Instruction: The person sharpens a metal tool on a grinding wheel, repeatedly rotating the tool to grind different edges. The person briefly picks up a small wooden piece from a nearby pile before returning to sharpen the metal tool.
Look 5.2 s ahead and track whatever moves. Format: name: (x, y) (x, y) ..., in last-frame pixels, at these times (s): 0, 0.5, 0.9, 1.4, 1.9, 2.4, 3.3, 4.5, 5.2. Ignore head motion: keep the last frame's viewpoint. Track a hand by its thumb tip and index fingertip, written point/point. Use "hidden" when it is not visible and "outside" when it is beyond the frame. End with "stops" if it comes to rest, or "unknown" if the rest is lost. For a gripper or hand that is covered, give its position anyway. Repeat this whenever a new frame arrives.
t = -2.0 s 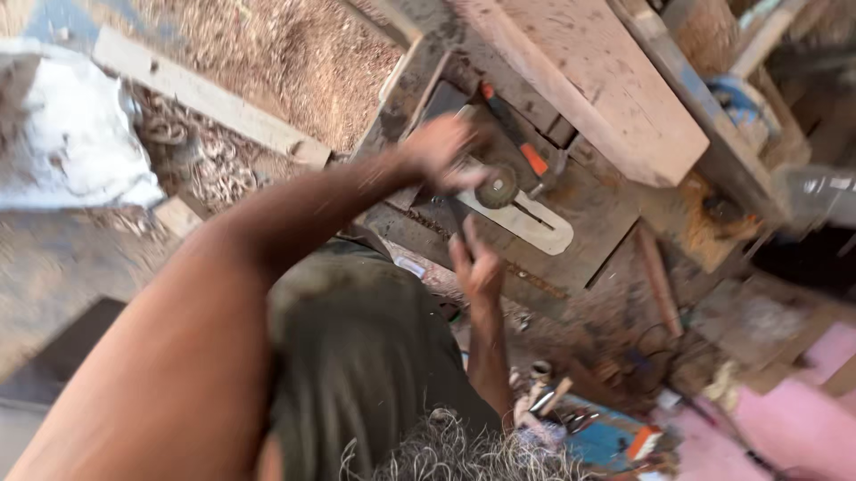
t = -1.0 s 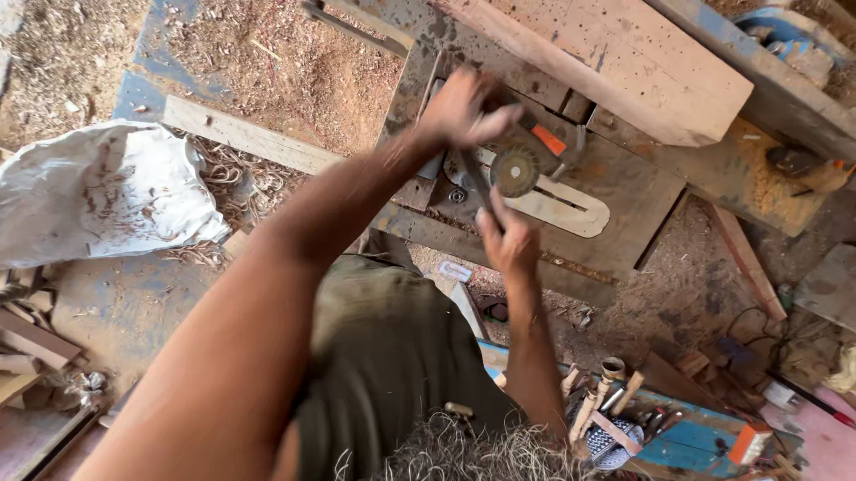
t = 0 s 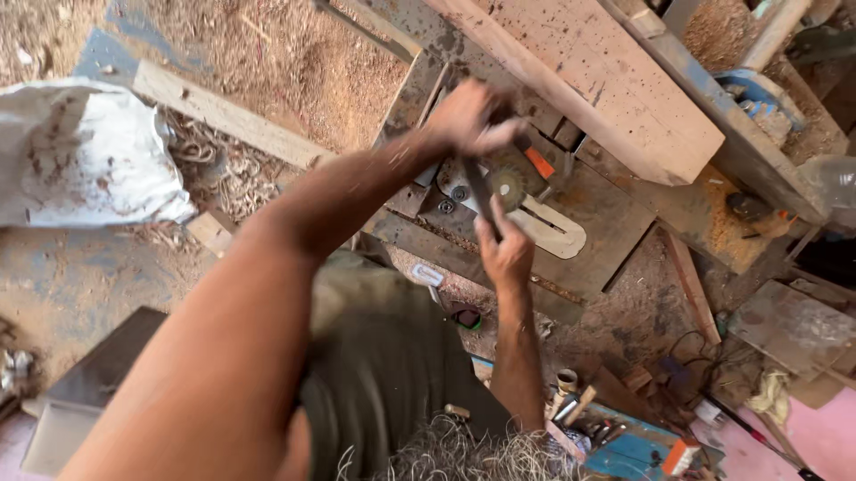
long flat pointed steel chisel: (480, 191) (490, 186) (496, 176) (498, 167) (497, 172) (501, 178) (493, 220) (492, 213) (477, 240)
left hand: (520, 126)/(506, 117) (530, 108)/(526, 101) (540, 113)/(523, 97) (545, 98)/(534, 86) (545, 111)/(525, 97) (544, 118)/(523, 102) (534, 174)/(506, 170) (526, 152)/(506, 156) (505, 187)/(489, 183)
right hand: (479, 223)/(494, 201) (490, 218)/(506, 196) (498, 210)/(516, 186) (499, 202)/(518, 179) (498, 206)/(517, 182) (505, 214)/(521, 189) (486, 251)/(504, 212) (500, 253)/(517, 218) (481, 266)/(495, 226)

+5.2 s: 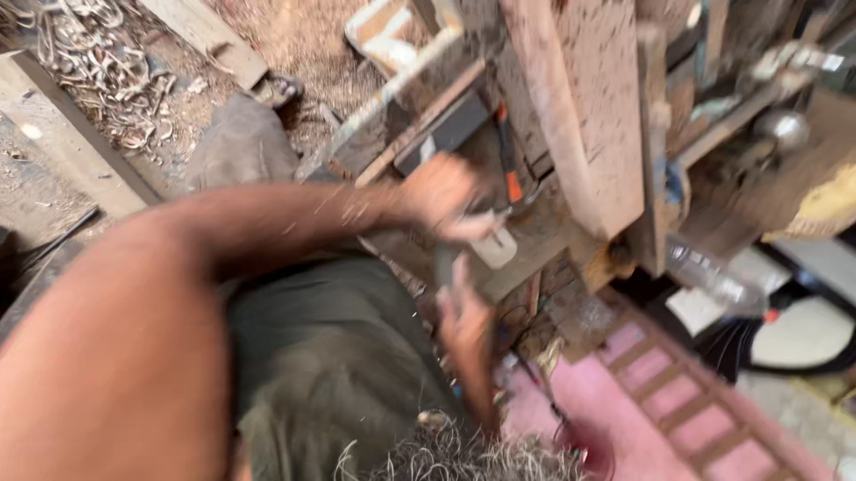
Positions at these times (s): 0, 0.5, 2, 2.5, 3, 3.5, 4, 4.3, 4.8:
long flat pointed steel chisel: (445, 261) (454, 251) (475, 225) (469, 233) (476, 229) (461, 226) (454, 212) (418, 250) (462, 215)
left hand: (494, 224)/(470, 203) (514, 212)/(469, 201) (545, 181)/(497, 169) (530, 200)/(491, 183) (543, 181)/(513, 162) (524, 186)/(492, 168) (523, 175)/(480, 156) (481, 208)/(454, 191) (518, 127)/(512, 127)
right hand: (442, 285)/(464, 250) (450, 280)/(472, 248) (471, 259)/(466, 253) (462, 267)/(458, 250) (468, 254)/(473, 232) (451, 250)/(475, 222) (441, 236)/(461, 219) (410, 260)/(431, 242) (444, 247)/(455, 221)

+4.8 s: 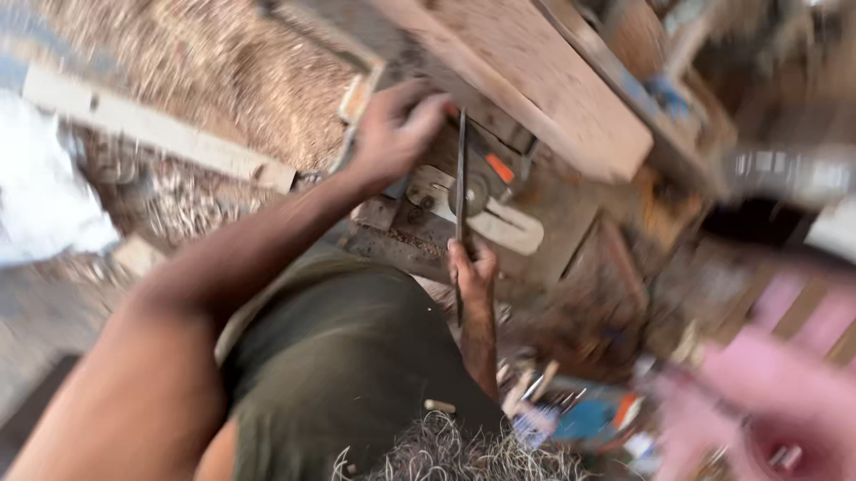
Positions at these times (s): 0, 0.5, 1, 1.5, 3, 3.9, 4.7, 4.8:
long flat pointed steel chisel: (461, 207) (479, 283) (502, 340) (487, 309) (441, 174) (437, 190) (445, 217) (446, 217)
left hand: (442, 102)/(446, 107) (509, 227)/(508, 226) (551, 320)/(543, 313) (506, 264)/(507, 267) (360, 126)/(415, 114) (383, 157)/(426, 128) (395, 201)/(437, 152) (397, 218)/(437, 153)
right hand: (454, 241)/(459, 216) (477, 316)/(447, 285) (493, 354)/(461, 331) (472, 342)/(464, 311) (442, 211)/(453, 191) (439, 227)/(453, 205) (449, 248)/(464, 205) (450, 248)/(465, 206)

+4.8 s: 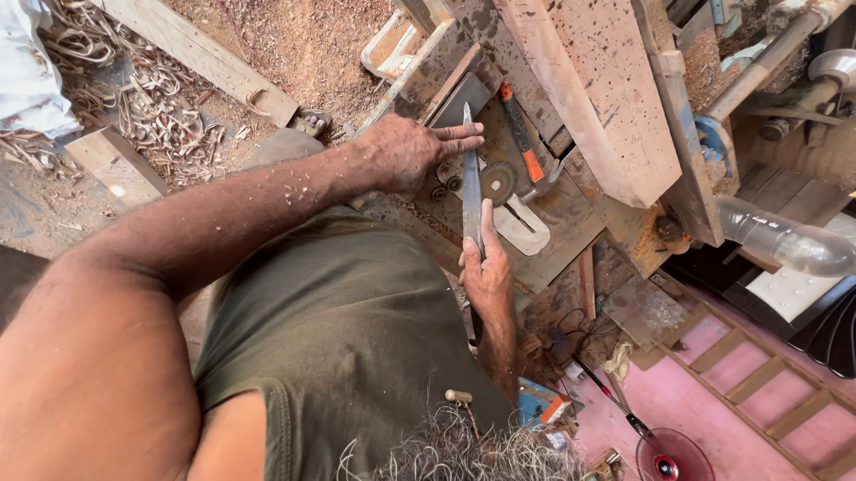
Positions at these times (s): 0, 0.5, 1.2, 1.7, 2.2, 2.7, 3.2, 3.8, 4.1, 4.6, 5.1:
long flat pointed steel chisel: (471, 207) (452, 219) (490, 180) (498, 182) (496, 190) (481, 203) (492, 176) (492, 179) (486, 182) (444, 218) (437, 213)
left hand: (422, 196)/(480, 140) (389, 164)/(461, 157) (421, 141)/(485, 130) (430, 132)/(497, 121) (422, 162)/(482, 128) (429, 161)/(493, 129) (438, 145)/(493, 122) (444, 116)/(484, 121) (439, 133)/(482, 114) (390, 162)/(446, 153) (366, 206)/(416, 158)
right hand: (467, 239)/(491, 199) (458, 246)/(475, 210) (495, 234)/(510, 194) (503, 218)/(519, 178) (485, 234)/(511, 186) (486, 229)/(486, 201) (495, 225)/(490, 226) (489, 215)/(499, 186) (483, 214)/(502, 183) (444, 239)/(460, 219) (436, 239)/(452, 221)

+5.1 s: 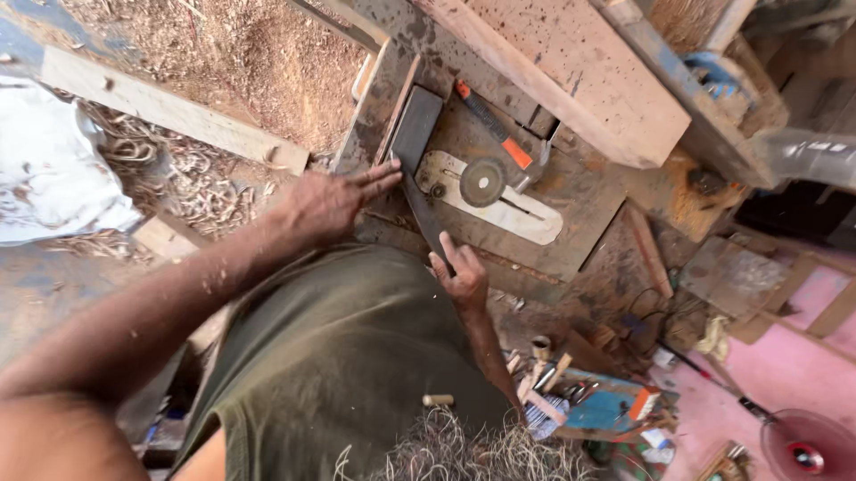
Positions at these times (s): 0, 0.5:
long flat pointed steel chisel: (427, 224) (469, 201)
left hand: (353, 233)/(392, 176) (394, 97)/(416, 55)
right hand: (434, 250)/(445, 228) (457, 243)/(466, 225)

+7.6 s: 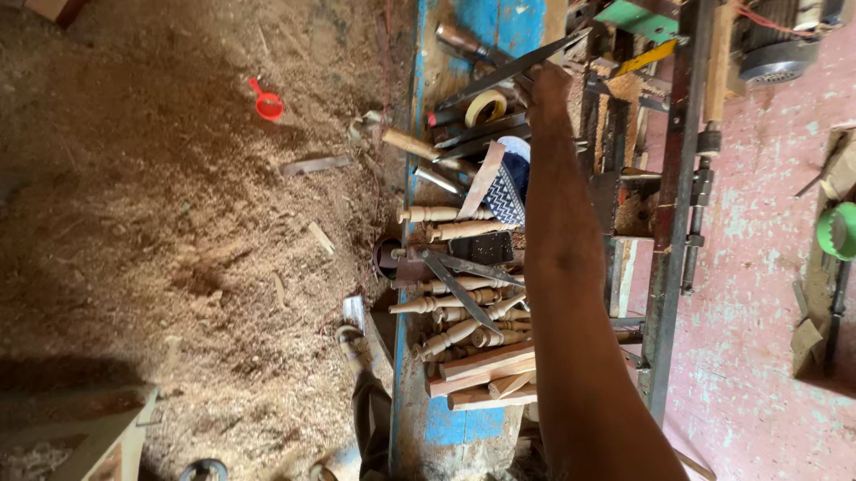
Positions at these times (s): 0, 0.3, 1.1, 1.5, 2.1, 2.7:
black smartphone: (481, 249) (481, 249) (481, 249) (481, 249) (474, 249) (462, 273)
flat grey steel blade: (461, 294) (461, 294) (448, 284) (445, 365) (480, 362) (480, 362)
dark flat steel file: (475, 269) (475, 269) (458, 269) (462, 347) (480, 332) (480, 332)
turned wooden spindle: (448, 302) (448, 302) (425, 303) (419, 373) (437, 360) (437, 360)
turned wooden spindle: (468, 326) (468, 326) (454, 326) (448, 386) (446, 369) (446, 369)
turned wooden spindle: (468, 283) (468, 283) (439, 288) (471, 322) (477, 326) (477, 326)
bunch of square wooden sticks: (490, 371) (490, 371) (490, 371) (509, 423) (485, 436) (485, 436)
left hand: (181, 440)/(162, 426) outside outside outside unknown

